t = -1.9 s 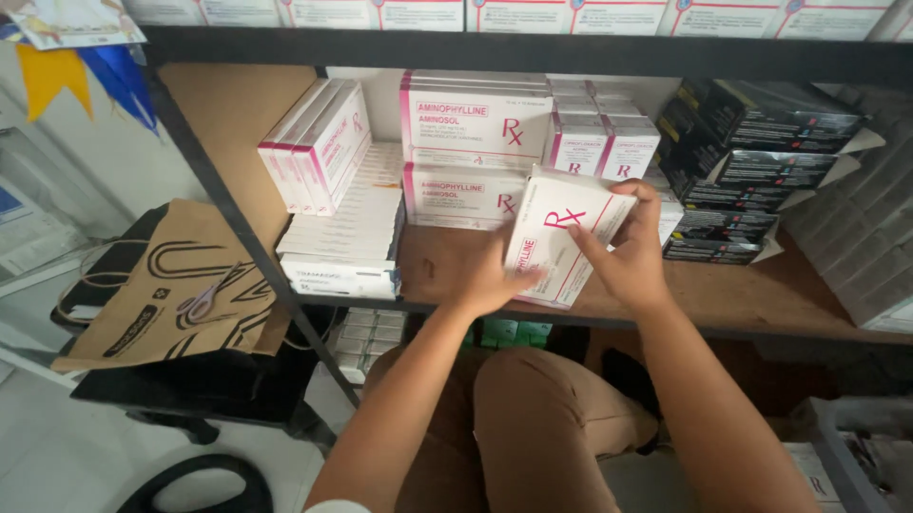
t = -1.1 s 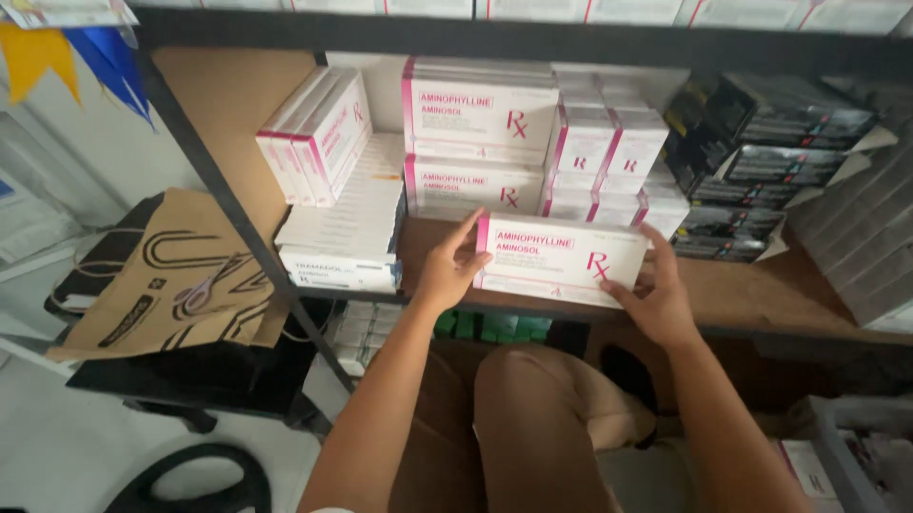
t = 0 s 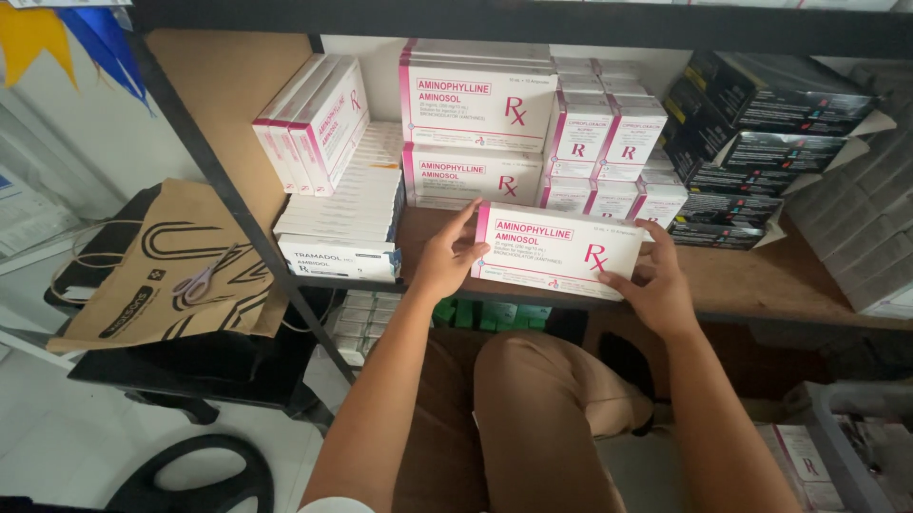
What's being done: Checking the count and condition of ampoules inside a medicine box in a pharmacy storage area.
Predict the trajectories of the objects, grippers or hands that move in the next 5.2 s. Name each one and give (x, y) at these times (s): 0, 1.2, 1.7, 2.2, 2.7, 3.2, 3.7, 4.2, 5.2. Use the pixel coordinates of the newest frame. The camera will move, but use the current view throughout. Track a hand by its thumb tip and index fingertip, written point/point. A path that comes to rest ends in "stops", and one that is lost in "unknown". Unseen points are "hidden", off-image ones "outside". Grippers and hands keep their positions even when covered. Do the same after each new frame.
pink and white Aminophylline box: (556, 252) (548, 247) (555, 242) (542, 257) (545, 257) (547, 251) (570, 256) (569, 271) (394, 152)
left hand: (488, 248)/(474, 198) (477, 240)/(468, 198) (474, 255)/(471, 196) (460, 235)/(471, 227) (467, 229)/(480, 230) (470, 246)/(473, 219) (494, 263)/(487, 243) (496, 271)/(498, 251) (345, 206)/(306, 186)
right hand: (604, 279)/(640, 222) (609, 299)/(630, 224) (613, 284)/(632, 212) (610, 289)/(609, 247) (607, 284)/(607, 249) (613, 279)/(621, 237) (614, 281)/(620, 254) (618, 280)/(621, 265) (466, 168)/(496, 123)

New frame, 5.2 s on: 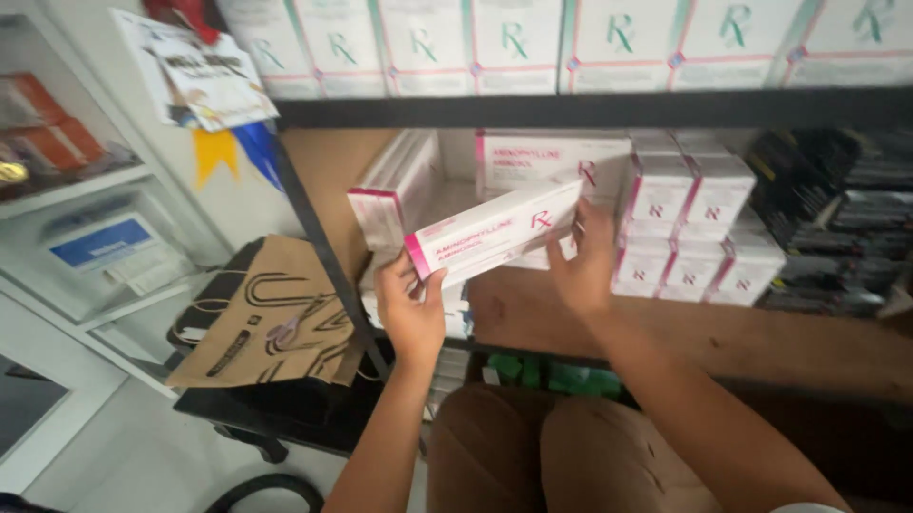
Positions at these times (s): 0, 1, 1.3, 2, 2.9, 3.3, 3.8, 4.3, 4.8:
pink and white Aminophylline box: (496, 232) (409, 225) (415, 198) (426, 189) (421, 197) (450, 205) stops
pink and white Aminophylline box: (539, 256) (539, 256) (539, 256) (539, 256) (540, 249) (546, 276) (608, 301) (635, 319) (625, 306)
left hand: (444, 271)/(413, 253) (397, 290)/(371, 262) (411, 275)/(394, 239) (427, 266)/(401, 217) (422, 269)/(387, 219) (491, 313)/(467, 270) (525, 312)/(478, 259) (574, 318)/(569, 302) (559, 290)/(561, 275)
right hand: (550, 239)/(580, 200) (425, 263)/(444, 212) (417, 278)/(425, 215) (434, 268)/(434, 209) (543, 267)/(531, 224) (558, 290)/(562, 264) (625, 306)/(632, 274) (701, 341)/(710, 306) (677, 334)/(682, 314)

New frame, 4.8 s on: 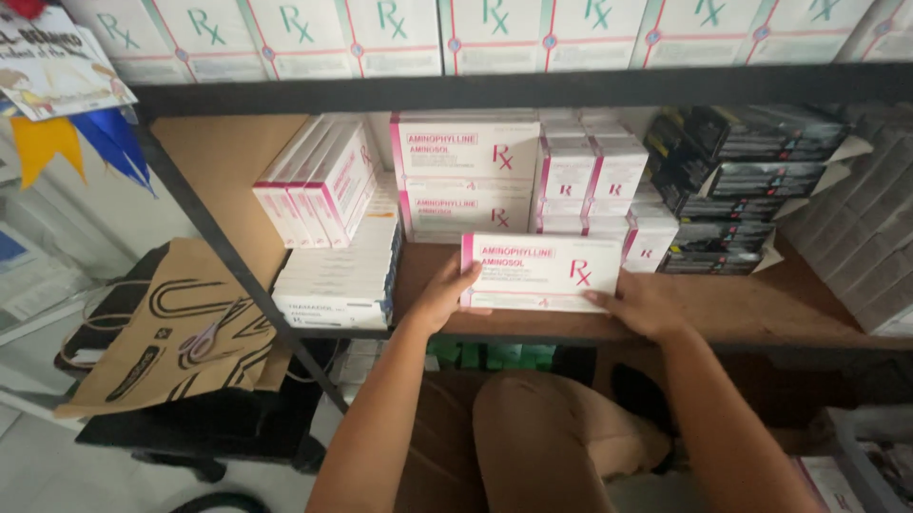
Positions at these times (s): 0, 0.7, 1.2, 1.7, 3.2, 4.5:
pink and white Aminophylline box: (541, 272) (541, 280) (539, 278) (535, 293) (541, 283) (546, 289)
left hand: (477, 263)/(480, 249) (467, 309)/(470, 242) (475, 266)/(485, 258) (450, 252)/(482, 258) (456, 256)/(477, 261) (463, 258)/(483, 258)
right hand: (587, 293)/(592, 275) (616, 317)/(592, 278) (605, 300)/(604, 243) (602, 299)/(591, 263) stops

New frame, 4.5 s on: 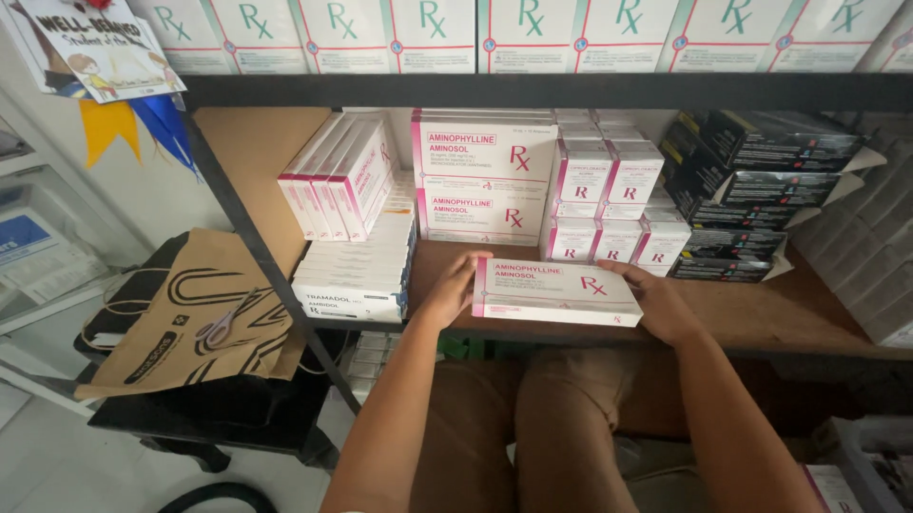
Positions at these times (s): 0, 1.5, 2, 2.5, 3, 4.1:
right hand: (611, 299)/(601, 267) (602, 308)/(608, 283) (616, 290)/(611, 289) (617, 285)/(612, 295) (623, 292)/(609, 283) (616, 293)/(611, 258)

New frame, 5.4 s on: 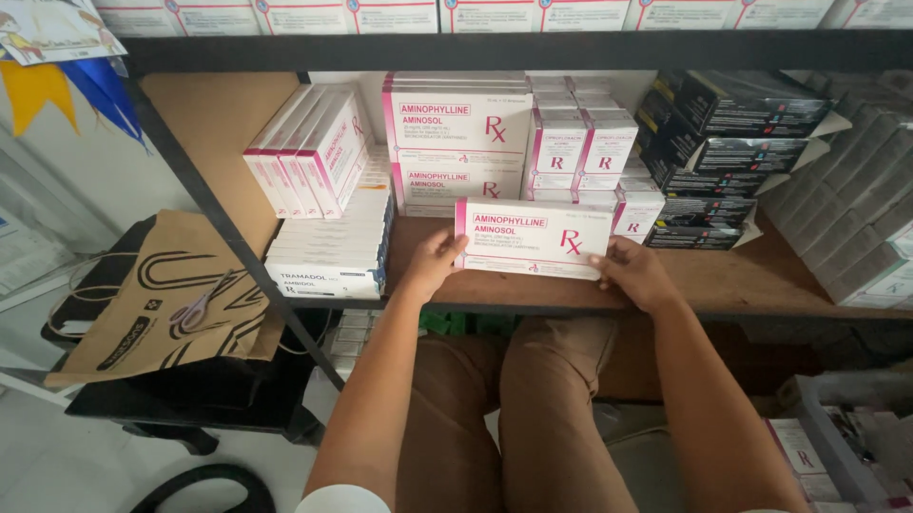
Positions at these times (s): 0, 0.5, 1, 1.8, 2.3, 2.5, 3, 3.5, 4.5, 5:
clear plastic tray of ampoules: hidden hidden hidden (637, 249) (697, 272) (666, 271) (538, 267) (515, 270) stops
clear glass ampoule: hidden hidden hidden hidden hidden hidden hidden hidden (488, 260) (524, 254)
right hand: (592, 258)/(592, 256) (608, 243)/(611, 235) (607, 247)/(605, 240) (666, 258)/(669, 255) (771, 269)/(767, 249) (736, 277)/(736, 247) (617, 256)/(615, 243) (597, 255)/(618, 232) (478, 266)/(482, 241) (544, 229)/(540, 211)

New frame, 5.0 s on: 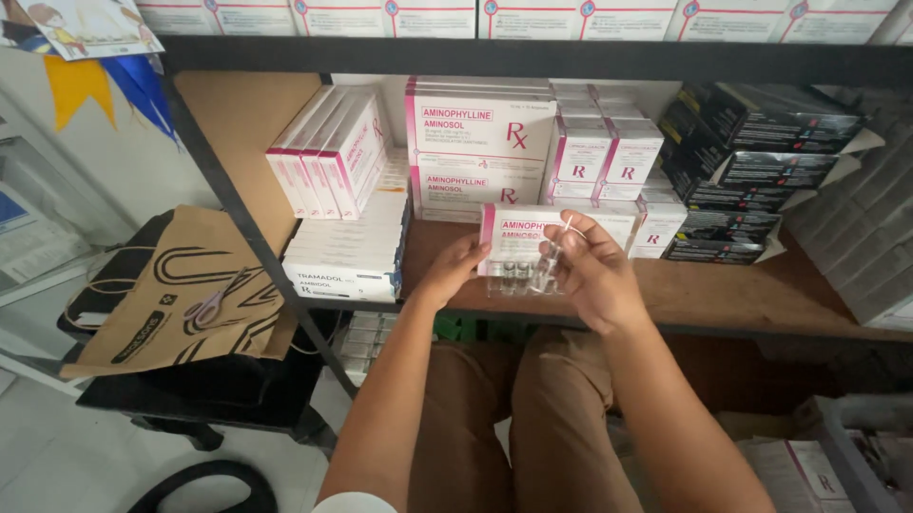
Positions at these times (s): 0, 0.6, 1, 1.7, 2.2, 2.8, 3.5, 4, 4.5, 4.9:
clear glass ampoule: (548, 262) (532, 274) (495, 276) (494, 286) stops
clear glass ampoule: hidden hidden hidden (511, 284) (508, 279) (547, 273) (523, 282) (510, 277) (508, 284) (508, 284)
left hand: (485, 245)/(493, 237) (486, 245)/(493, 239) (487, 247)/(496, 241) (498, 266)/(495, 241) (493, 265)/(493, 240) (496, 265)/(496, 239) (499, 264)/(496, 241) (497, 265)/(496, 242) (501, 277)/(495, 242) (500, 278)/(497, 241)
right hand: (571, 239)/(567, 220) (550, 247)/(549, 228) (503, 265)/(494, 248) (522, 272)/(526, 262) (510, 274)/(521, 261) (568, 246)/(550, 240) (534, 258)/(525, 244) (514, 259)/(516, 243) (532, 264)/(539, 255) (518, 270)/(530, 252)

